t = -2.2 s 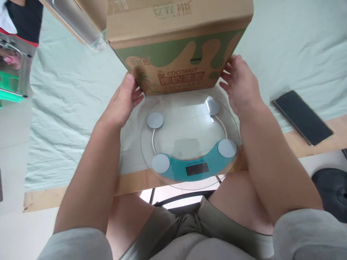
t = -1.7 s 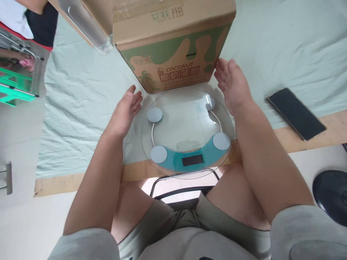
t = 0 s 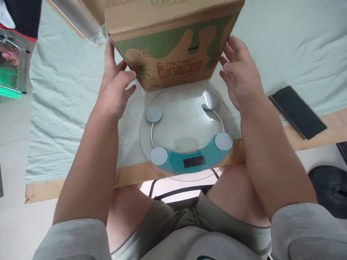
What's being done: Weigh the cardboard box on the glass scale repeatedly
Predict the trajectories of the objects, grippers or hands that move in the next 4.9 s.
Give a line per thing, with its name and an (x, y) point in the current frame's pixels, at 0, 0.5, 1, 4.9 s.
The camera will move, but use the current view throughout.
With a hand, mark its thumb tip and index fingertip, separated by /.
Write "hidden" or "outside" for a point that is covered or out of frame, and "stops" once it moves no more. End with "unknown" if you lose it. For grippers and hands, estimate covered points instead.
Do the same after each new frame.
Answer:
brown and green cardboard box: (175, 42) (166, 41) (171, 90) (176, 50)
right hand: (222, 70)/(224, 37) (213, 76)/(224, 19) (252, 138)/(305, 43) (222, 93)/(218, 60)

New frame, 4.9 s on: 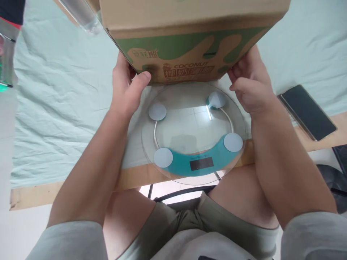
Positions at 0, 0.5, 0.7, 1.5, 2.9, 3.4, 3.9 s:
brown and green cardboard box: (190, 38) (181, 41) (184, 36) (184, 36) (184, 36) (182, 36) hidden
left hand: (145, 87)/(142, 53) (143, 79)/(134, 59) unknown
right hand: (236, 90)/(233, 52) (223, 88)/(220, 58) (232, 88)/(237, 68) (264, 87)/(272, 80) (235, 82)/(246, 39) (233, 81)/(257, 4) unknown

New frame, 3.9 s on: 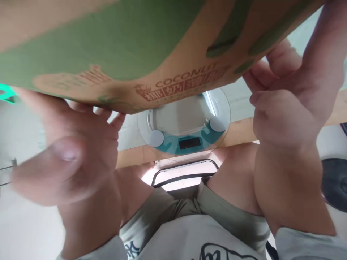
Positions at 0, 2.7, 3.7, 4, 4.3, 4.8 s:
brown and green cardboard box: (163, 51) (189, 80) (173, 28) (163, 24) (166, 36) (163, 24)

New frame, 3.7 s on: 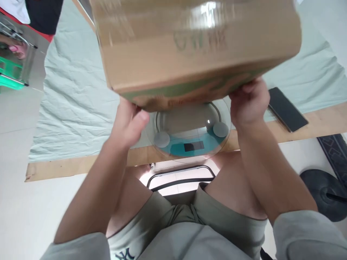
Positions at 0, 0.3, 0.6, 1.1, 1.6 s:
brown and green cardboard box: (194, 52) (179, 43) (179, 51) (179, 43) (179, 43)
left hand: (142, 127)/(152, 103) (134, 70)/(135, 44) (147, 64)/(144, 51) (127, 69)/(109, 52) (131, 111)/(112, 120)
right hand: (241, 88)/(249, 87) (220, 60)/(229, 43) (213, 68)/(214, 50) (238, 73)/(238, 51) (242, 96)/(252, 109)

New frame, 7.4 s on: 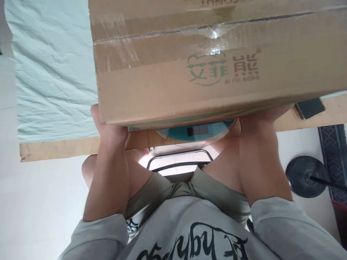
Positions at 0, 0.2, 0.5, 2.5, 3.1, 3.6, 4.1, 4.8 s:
brown and green cardboard box: (217, 61) (217, 61) (217, 61) (190, 8) stops

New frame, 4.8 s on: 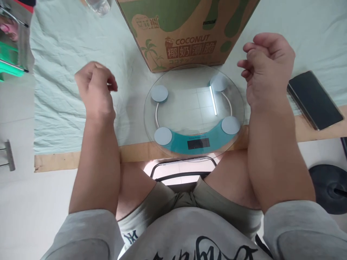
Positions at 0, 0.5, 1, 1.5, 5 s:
brown and green cardboard box: (185, 32) (186, 45) (190, 56) hidden (186, 7)
left hand: (110, 81)/(106, 91) (142, 18)/(125, 15) unknown
right hand: (251, 54)/(258, 43) (231, 67)/(237, 12) unknown

